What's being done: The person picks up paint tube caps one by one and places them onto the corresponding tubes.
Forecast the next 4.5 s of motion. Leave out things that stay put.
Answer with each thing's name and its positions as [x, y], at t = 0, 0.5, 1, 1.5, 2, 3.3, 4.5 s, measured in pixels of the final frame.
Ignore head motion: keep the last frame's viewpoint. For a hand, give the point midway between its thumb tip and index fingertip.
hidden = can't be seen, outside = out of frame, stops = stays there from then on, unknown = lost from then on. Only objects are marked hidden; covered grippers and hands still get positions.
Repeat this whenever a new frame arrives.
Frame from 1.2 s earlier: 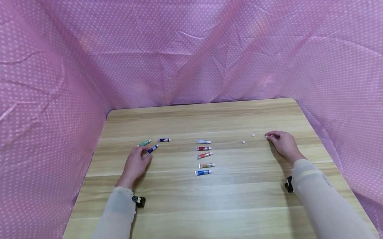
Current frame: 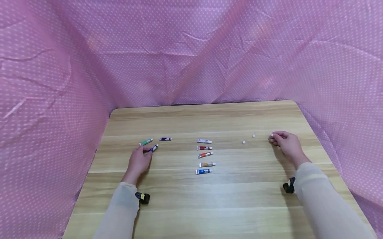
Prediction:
dark blue paint tube: [153, 149] [150, 151] [147, 151] [152, 151] [158, 150] [188, 151] [205, 158]
small white cap: [272, 135] [280, 133] [275, 131] [266, 133] [257, 135] [226, 149] [215, 156]
left hand: [149, 150] [146, 153] [143, 152] [148, 152] [155, 152] [184, 152] [199, 159]
right hand: [268, 134] [276, 132] [272, 130] [262, 133] [252, 135] [223, 149] [212, 156]

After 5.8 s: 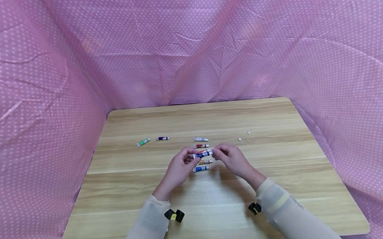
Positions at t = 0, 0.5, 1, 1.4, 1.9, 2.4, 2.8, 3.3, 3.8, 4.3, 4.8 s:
dark blue paint tube: [202, 155] [203, 156] [205, 159] [204, 173] [203, 174] [204, 171] stops
small white cap: [211, 153] [212, 154] [212, 156] [211, 173] [211, 174] [211, 170] stops
left hand: [196, 155] [198, 157] [201, 161] [199, 174] [198, 176] [199, 172] [199, 173] [185, 167] [174, 166] [160, 158] [144, 149]
right hand: [209, 152] [210, 154] [211, 156] [232, 135] [251, 126] [251, 131] [249, 133] [247, 132] [247, 133] [248, 133] [253, 133]

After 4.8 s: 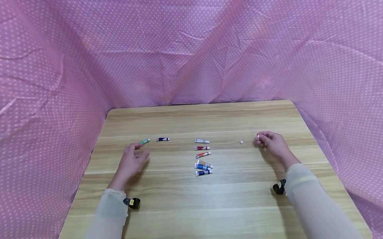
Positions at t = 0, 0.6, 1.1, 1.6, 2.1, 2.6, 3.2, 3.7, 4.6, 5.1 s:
green paint tube: [144, 142] [144, 142] [143, 142] [143, 143] [143, 142] [152, 139] [173, 145] [188, 150] [204, 157] [204, 158]
small white cap: [259, 136] [263, 134] [262, 135] [260, 136] [259, 136] [254, 138] [242, 143] [229, 150] [214, 156] [214, 157]
left hand: [143, 148] [138, 144] [139, 142] [141, 144] [140, 143] [149, 142] [169, 146] [183, 151] [199, 158] [200, 158]
right hand: [254, 135] [258, 132] [258, 135] [255, 136] [254, 136] [250, 137] [238, 142] [226, 150] [212, 156] [211, 156]

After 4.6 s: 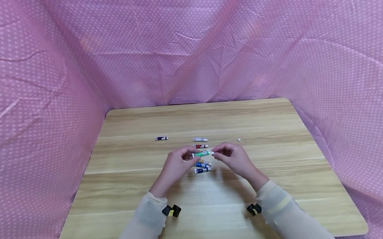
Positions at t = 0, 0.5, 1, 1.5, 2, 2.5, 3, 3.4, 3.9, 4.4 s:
green paint tube: [202, 154] [203, 155] [204, 155] [203, 154] [203, 155] [203, 155] [202, 155] [201, 156] [200, 168] [202, 180]
small white cap: [212, 153] [212, 154] [214, 154] [212, 153] [212, 154] [213, 154] [211, 153] [210, 154] [208, 167] [209, 179]
left hand: [197, 156] [199, 156] [200, 155] [199, 155] [199, 156] [199, 155] [199, 155] [199, 157] [196, 169] [198, 180]
right hand: [210, 153] [209, 153] [211, 154] [210, 153] [209, 154] [209, 155] [209, 153] [207, 154] [223, 139] [239, 135]

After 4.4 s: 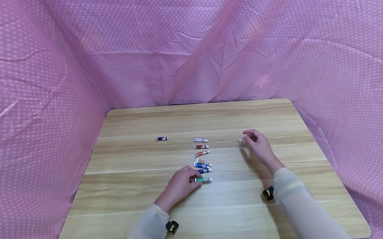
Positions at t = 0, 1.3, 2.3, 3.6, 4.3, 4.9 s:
purple paint tube: [162, 139] [162, 139] [162, 139] [162, 140] [179, 146] [201, 154]
small white cap: [240, 140] [240, 140] [245, 136] [243, 135] [232, 137] [214, 150]
left hand: [199, 181] [189, 171] [157, 141] [160, 141] [177, 147] [198, 154]
right hand: [241, 135] [237, 140] [243, 134] [240, 136] [228, 138] [212, 151]

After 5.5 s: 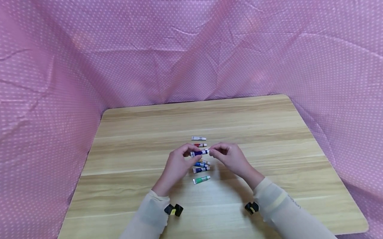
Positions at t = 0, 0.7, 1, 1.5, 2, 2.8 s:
purple paint tube: [199, 153] [200, 153] [200, 152] [201, 152] [202, 154] [202, 180]
small white cap: [208, 151] [210, 151] [210, 151] [210, 151] [211, 152] [210, 179]
left hand: [198, 154] [199, 153] [199, 154] [199, 153] [201, 155] [202, 181]
right hand: [206, 152] [208, 151] [208, 152] [208, 151] [209, 153] [216, 148]

